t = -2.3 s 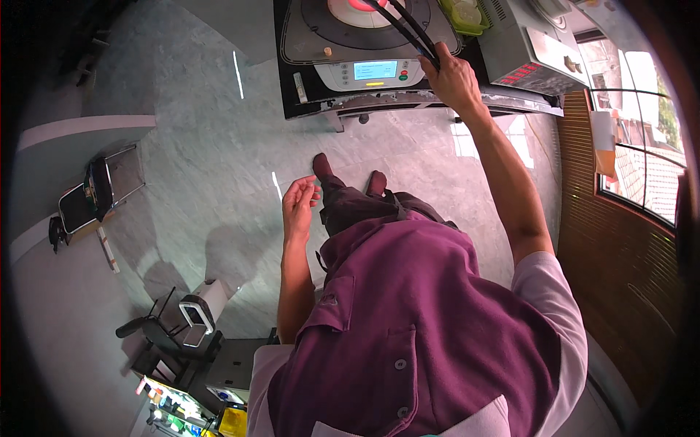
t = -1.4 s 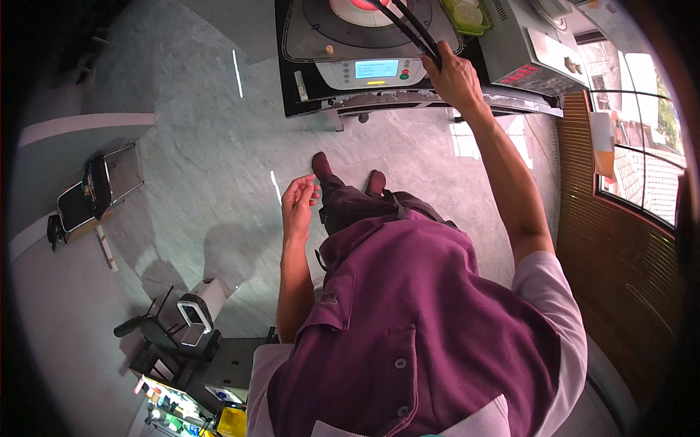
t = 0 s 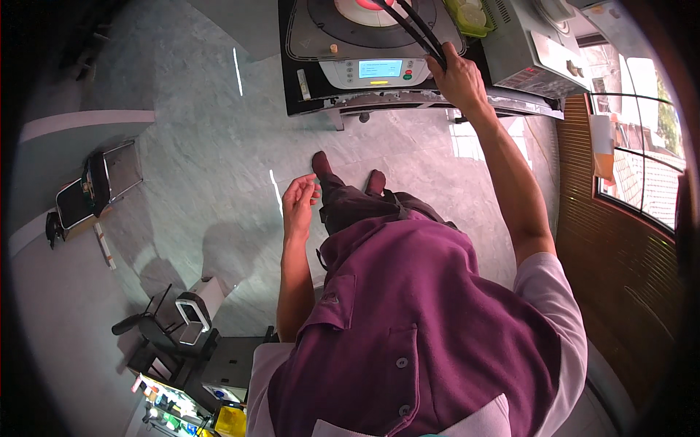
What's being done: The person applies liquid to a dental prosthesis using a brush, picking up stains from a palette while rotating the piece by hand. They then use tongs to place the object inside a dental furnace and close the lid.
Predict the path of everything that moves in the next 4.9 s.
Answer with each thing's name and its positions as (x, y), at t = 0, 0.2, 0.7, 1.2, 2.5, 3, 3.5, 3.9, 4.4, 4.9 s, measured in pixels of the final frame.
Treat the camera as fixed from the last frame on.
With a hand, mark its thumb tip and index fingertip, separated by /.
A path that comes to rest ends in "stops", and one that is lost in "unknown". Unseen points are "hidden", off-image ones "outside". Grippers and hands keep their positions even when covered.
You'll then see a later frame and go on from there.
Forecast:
black metal tongs: (415, 25) (415, 25) (415, 24) (414, 24) (416, 24) (417, 25) (420, 34) (442, 74) (492, 142) (422, 147)
left hand: (310, 181)/(315, 177) (311, 181)/(315, 176) (311, 179)/(317, 175) (311, 180)/(316, 175) (307, 184)/(311, 179) (307, 185)/(311, 180) (306, 184)/(312, 179) (308, 183)/(314, 179) (314, 176)/(319, 173) (312, 161)/(317, 159)
right hand: (427, 59)/(444, 58) (428, 59)/(445, 58) (427, 59)/(444, 58) (426, 59)/(444, 57) (426, 56)/(447, 55) (425, 57)/(448, 55) (427, 65)/(453, 62) (450, 110)/(473, 106) (479, 183)/(485, 182) (422, 165)/(427, 187)

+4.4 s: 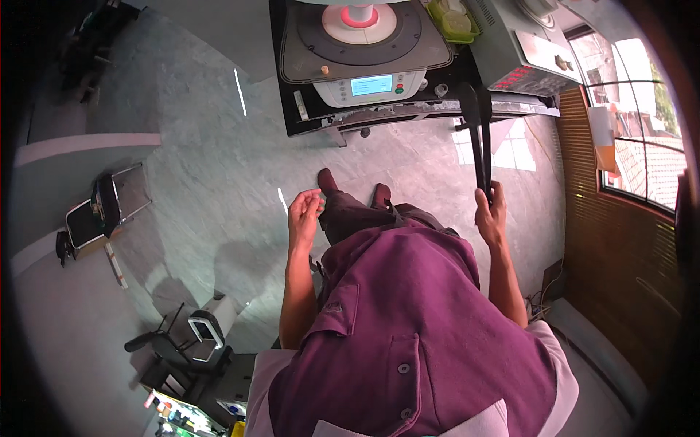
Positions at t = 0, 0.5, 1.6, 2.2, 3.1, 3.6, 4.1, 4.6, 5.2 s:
black metal tongs: (481, 147) (412, 160) (396, 137) (58, 160) stops
left hand: (316, 193)/(321, 190) (312, 179)/(317, 177) (203, 206)/(206, 202) (199, 229)/(202, 223) (143, 238)/(144, 233) (122, 202)/(124, 193) (114, 197)/(118, 191) (110, 205)/(114, 200) (105, 207)/(109, 202)
right hand: (476, 189)/(483, 187) (421, 175)/(428, 197) (394, 126)/(392, 128) (386, 151)/(384, 154) (269, 204)/(270, 207) (161, 146)/(164, 143) (162, 179)/(164, 174) (140, 200)/(142, 194) (128, 190)/(130, 186)

